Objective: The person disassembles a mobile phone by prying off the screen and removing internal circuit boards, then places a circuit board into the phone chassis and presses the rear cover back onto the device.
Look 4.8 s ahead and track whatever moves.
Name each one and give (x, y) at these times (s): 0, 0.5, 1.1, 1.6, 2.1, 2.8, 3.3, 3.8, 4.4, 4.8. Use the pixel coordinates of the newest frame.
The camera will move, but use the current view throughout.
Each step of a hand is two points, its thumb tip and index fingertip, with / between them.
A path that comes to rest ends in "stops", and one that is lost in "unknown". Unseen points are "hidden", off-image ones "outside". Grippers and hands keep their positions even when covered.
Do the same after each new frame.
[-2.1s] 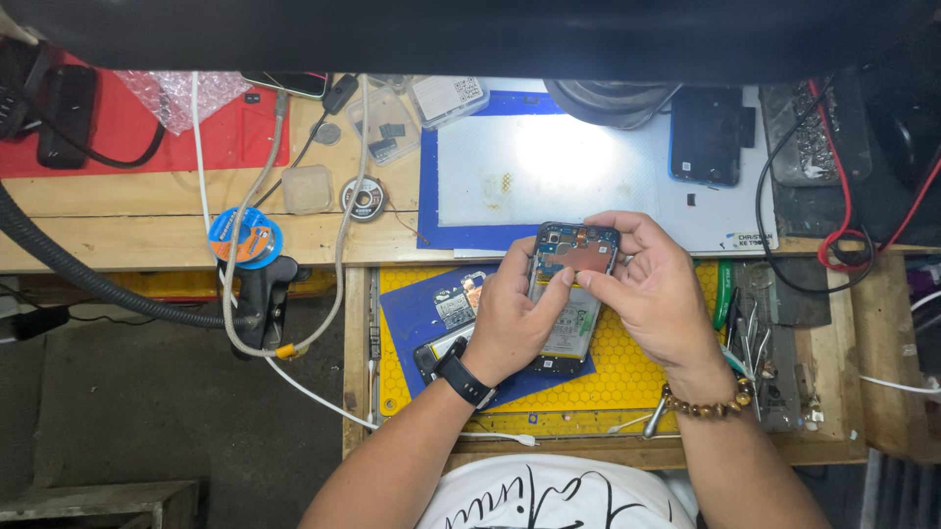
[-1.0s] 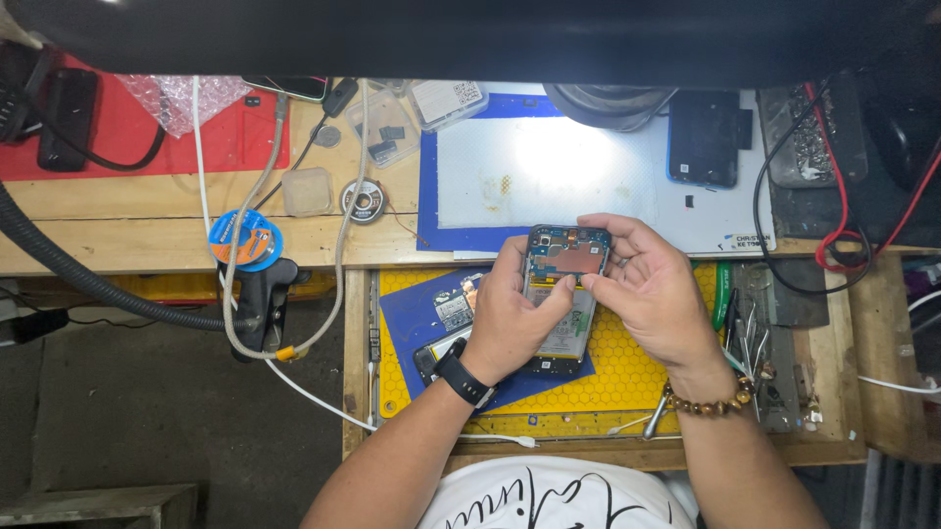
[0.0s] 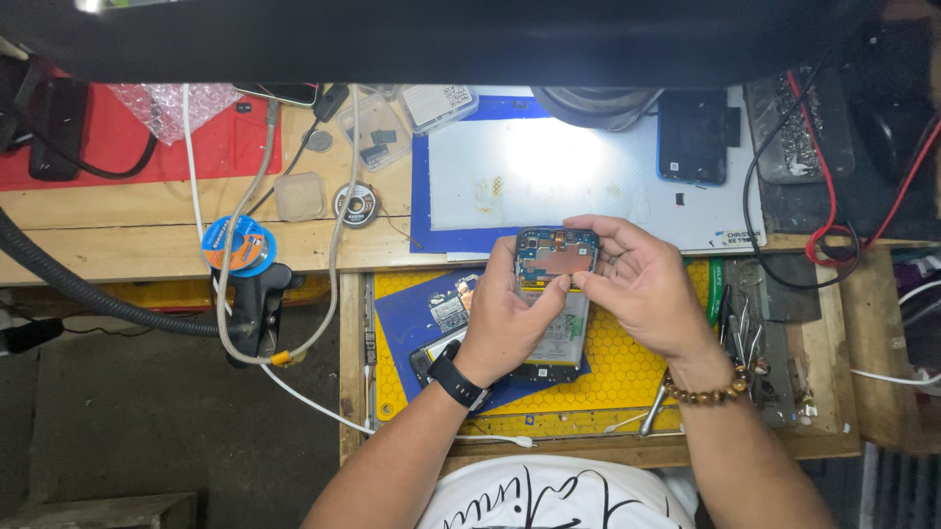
black Realme smartphone with exposed back: (553, 301) (557, 303) (558, 300) (544, 285) (505, 347) stops
left hand: (566, 281)/(546, 245) (555, 277)/(543, 246) (557, 285)/(545, 247) (540, 287)/(507, 216) (489, 269)/(474, 291) (492, 265)/(473, 287) (493, 267)/(475, 289) (498, 268)/(477, 289) (508, 269)/(481, 290) (508, 266)/(484, 289)
right hand: (577, 277)/(566, 226) (577, 278)/(568, 223) (579, 270)/(582, 209) (528, 350)/(562, 257) (524, 371)/(492, 320) (519, 349)/(487, 316) (517, 349)/(488, 315) (521, 350)/(492, 313) (524, 349)/(489, 313) (525, 346)/(487, 320)

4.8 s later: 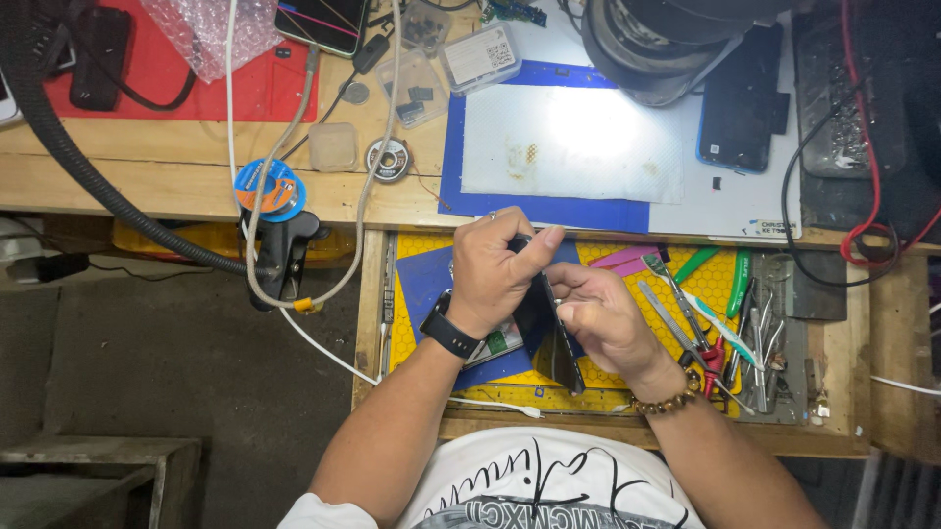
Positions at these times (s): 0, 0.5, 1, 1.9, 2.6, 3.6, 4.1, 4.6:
black Realme smartphone with exposed back: (548, 316) (547, 316) (547, 317) (545, 316) (545, 314) (564, 283) (580, 263) (579, 254)
left hand: (560, 229)/(530, 252) (563, 232)/(527, 255) (563, 234)/(526, 257) (562, 232)/(525, 256) (564, 232)/(524, 254) (508, 193)/(535, 203) (509, 207)/(586, 203) (541, 230)/(598, 182)
right hand: (565, 311)/(526, 286) (566, 310)/(525, 286) (565, 311)/(525, 290) (565, 312)/(526, 288) (565, 308)/(526, 283) (613, 285)/(533, 253) (637, 251)/(559, 239) (631, 246)/(572, 228)

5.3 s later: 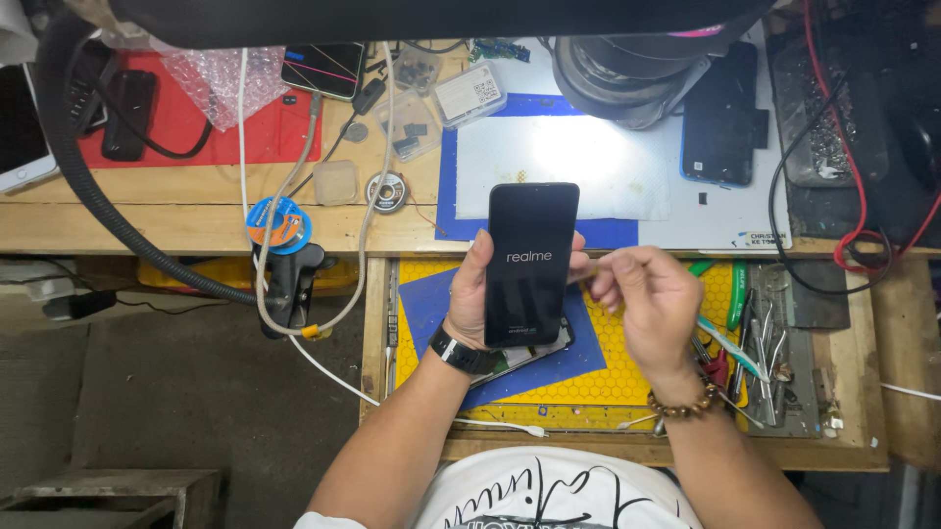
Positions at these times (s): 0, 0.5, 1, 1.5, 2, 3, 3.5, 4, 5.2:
right hand: (616, 259)/(599, 261) (599, 250)/(601, 232) (604, 244)/(602, 237) stops

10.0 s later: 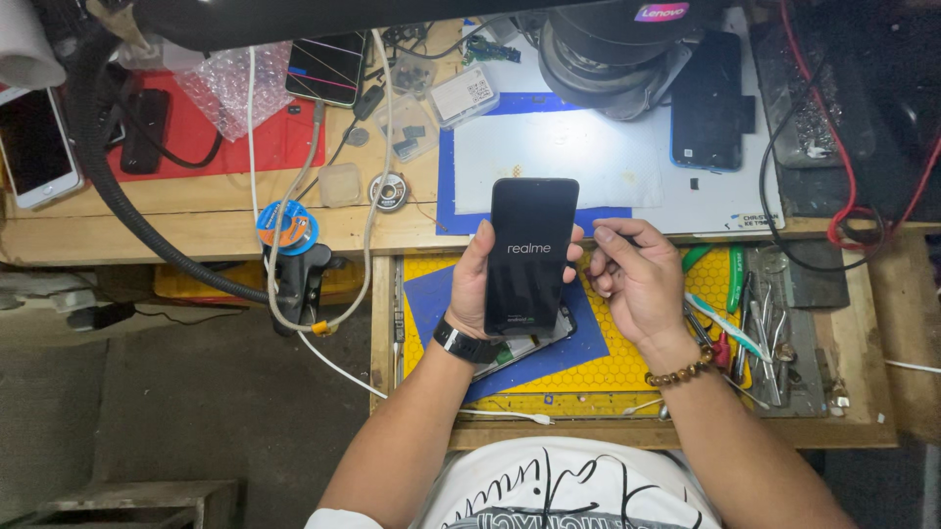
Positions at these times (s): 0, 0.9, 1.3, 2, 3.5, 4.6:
black Realme smartphone with exposed back: (529, 256) (529, 256) (527, 255) (527, 255) (527, 251) (520, 298)
left hand: (479, 220)/(555, 207) (478, 219)/(555, 208) (477, 220)/(555, 208) (477, 219)/(555, 210) (475, 218)/(551, 203) (467, 263)/(543, 250)
right hand: (604, 234)/(602, 229) (603, 234)/(601, 228) (603, 235)/(601, 228) (599, 236)/(597, 230) (543, 291)/(536, 277) (541, 334)/(533, 325)

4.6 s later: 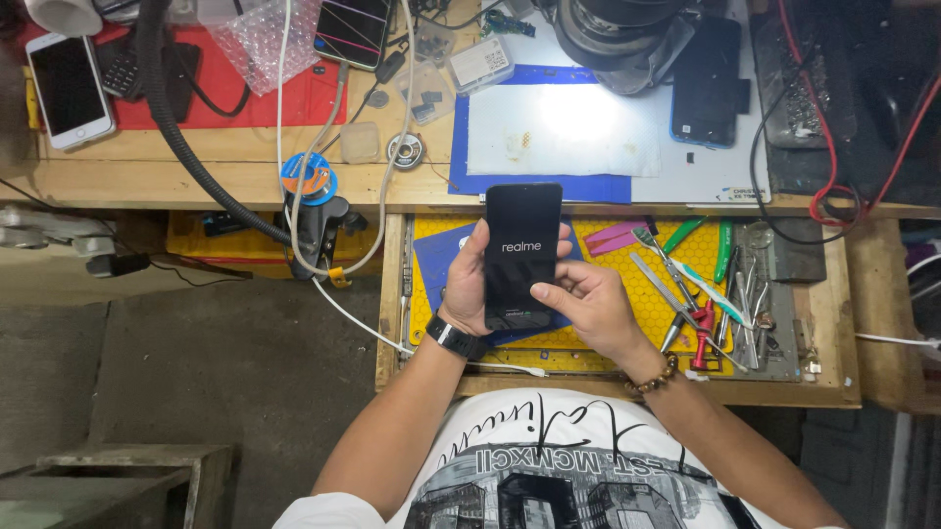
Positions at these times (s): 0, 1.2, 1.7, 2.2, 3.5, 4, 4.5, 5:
black Realme smartphone with exposed back: (522, 256) (507, 252) (504, 245) (507, 241) (506, 245) (507, 245) (506, 245) hidden
left hand: (476, 217)/(545, 210) (465, 215)/(528, 201) stops
right hand: (539, 291)/(532, 285) (613, 355)/(622, 358) (618, 348)/(630, 352) stops

